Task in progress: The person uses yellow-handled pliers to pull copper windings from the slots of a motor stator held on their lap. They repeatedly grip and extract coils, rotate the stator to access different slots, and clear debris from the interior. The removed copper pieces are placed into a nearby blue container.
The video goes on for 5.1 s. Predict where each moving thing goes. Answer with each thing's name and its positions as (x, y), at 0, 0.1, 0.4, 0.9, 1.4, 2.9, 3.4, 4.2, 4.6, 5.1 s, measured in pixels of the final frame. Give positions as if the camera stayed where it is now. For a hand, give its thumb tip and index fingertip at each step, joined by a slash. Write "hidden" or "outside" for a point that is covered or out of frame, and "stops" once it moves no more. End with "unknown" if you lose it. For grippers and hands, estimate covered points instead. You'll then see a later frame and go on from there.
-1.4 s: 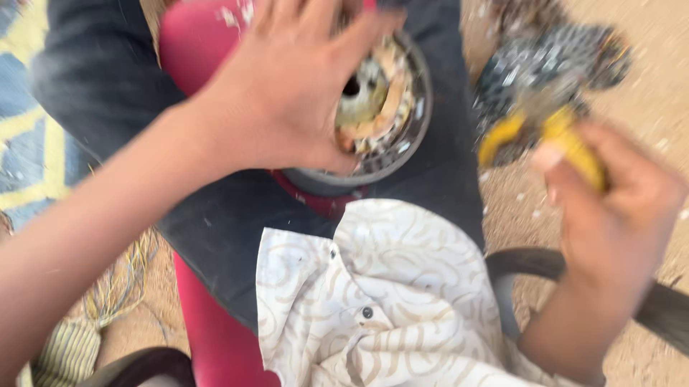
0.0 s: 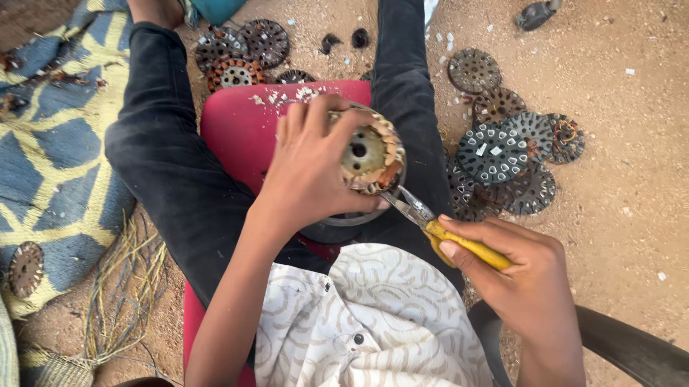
yellow-handled pliers: (436, 230) (432, 230) (427, 217) (423, 210) (416, 206) (433, 199) (417, 225) (426, 164) (459, 170) (423, 195)
motor stator with copper windings: (361, 152) (350, 153) (333, 160) (343, 149) (358, 159) (354, 155) (354, 155) (350, 153) (359, 153) (360, 154)
small copper coil piece: (388, 175) (381, 175) (363, 183) (370, 172) (372, 167) (421, 163) hidden hidden hidden hidden
tan insulation paper strip: (392, 151) (382, 149) (365, 157) (374, 141) hidden hidden (379, 143) stops
left hand: (373, 205)/(365, 122) (368, 204)/(354, 119) (347, 214)/(344, 127) (364, 215)/(361, 111) (383, 212)/(384, 138) (413, 243)/(436, 126) (362, 119)/(371, 98) (344, 206)/(318, 122) (361, 191)/(356, 175) (367, 188)/(359, 181)
right hand: (446, 247)/(447, 221) (445, 248)/(446, 223) (439, 238)/(439, 213) (435, 230)/(435, 205) (423, 220)/(425, 207) (427, 217)/(434, 202) (426, 237)/(403, 223) (426, 192)/(415, 164) (457, 184)/(447, 182) (414, 208)/(431, 191)

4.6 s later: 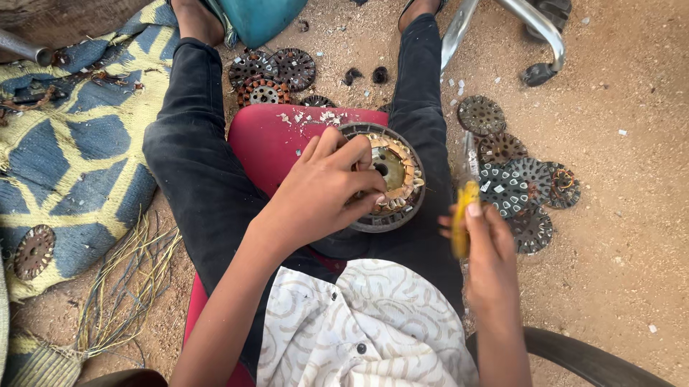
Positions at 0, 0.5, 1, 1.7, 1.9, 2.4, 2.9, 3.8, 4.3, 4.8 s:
yellow-handled pliers: (467, 199) (432, 219) (431, 228) stops
tan insulation paper strip: (405, 161) (405, 161) (376, 142) (381, 144) (380, 144) (402, 151) (399, 121) (373, 109) (484, 144) (470, 158)
left hand: (380, 206)/(376, 191) (385, 204)/(379, 197) (380, 211)/(375, 195) (364, 205)/(359, 194) (364, 208)/(360, 195) (382, 201)/(368, 186) (382, 204)/(366, 175) (359, 204)/(352, 173) (366, 203)/(363, 182) (383, 219)/(383, 183)
right hand: (465, 212)/(454, 210) (422, 231)/(439, 217) (392, 206)/(392, 190) (400, 195)/(401, 191) (405, 194)/(408, 192) (442, 162)/(448, 155) (426, 78)/(433, 72) (443, 45)/(454, 51) (517, 113)/(528, 98) (437, 195)/(430, 188)

